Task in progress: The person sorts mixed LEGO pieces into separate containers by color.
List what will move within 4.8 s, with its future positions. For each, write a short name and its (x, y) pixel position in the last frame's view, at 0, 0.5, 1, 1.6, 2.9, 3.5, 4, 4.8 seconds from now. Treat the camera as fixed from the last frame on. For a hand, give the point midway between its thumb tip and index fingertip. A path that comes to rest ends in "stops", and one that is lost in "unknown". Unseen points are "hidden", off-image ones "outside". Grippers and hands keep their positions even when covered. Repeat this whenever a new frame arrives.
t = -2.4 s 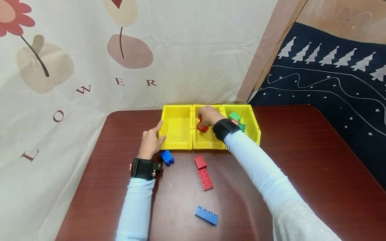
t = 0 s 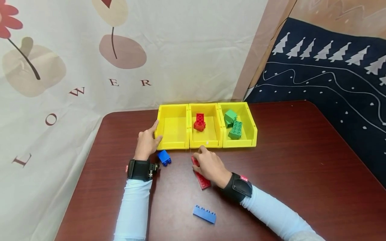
small square red brick: (195, 161) (200, 149) (199, 131) stops
long red brick: (203, 181) (203, 181) (203, 181) (203, 181) (203, 181) (203, 181) (201, 176) (203, 165)
right hand: (194, 165) (198, 152) (199, 134) (199, 131) (198, 130) (198, 171) (199, 179) (203, 166)

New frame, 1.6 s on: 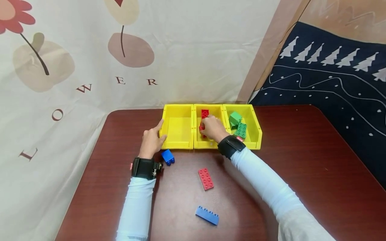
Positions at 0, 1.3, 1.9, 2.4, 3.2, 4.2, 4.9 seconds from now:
long red brick: (206, 179) (206, 179) (206, 179) (205, 177) (207, 165) (206, 128) (207, 132)
right hand: (203, 131) (203, 131) (202, 172) (203, 179) (207, 167) (206, 130) (205, 130)

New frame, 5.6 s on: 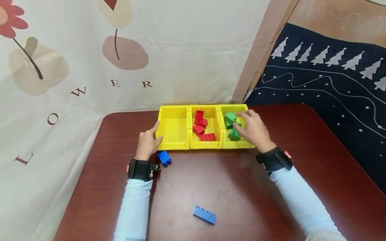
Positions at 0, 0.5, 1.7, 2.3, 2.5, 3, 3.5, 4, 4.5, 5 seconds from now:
small square blue brick: (165, 158) (165, 158) (167, 157) (168, 157) (168, 143) (172, 121) (176, 124) (177, 124) stops
left hand: (161, 128) (161, 128) (170, 156) (170, 156) (171, 144) (174, 121) (177, 125) (178, 123) (177, 120) (185, 159)
right hand: (237, 120) (252, 129) stops

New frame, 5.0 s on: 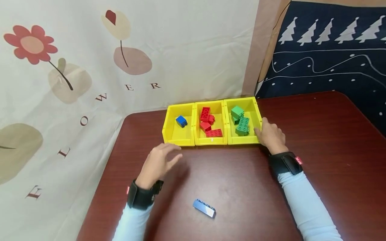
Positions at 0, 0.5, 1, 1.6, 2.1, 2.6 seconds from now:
long blue brick: (204, 208) (204, 208) (202, 207) (182, 161) (178, 123) (182, 125)
left hand: (182, 154) (199, 199) (201, 209) (181, 163) (176, 124) (178, 125)

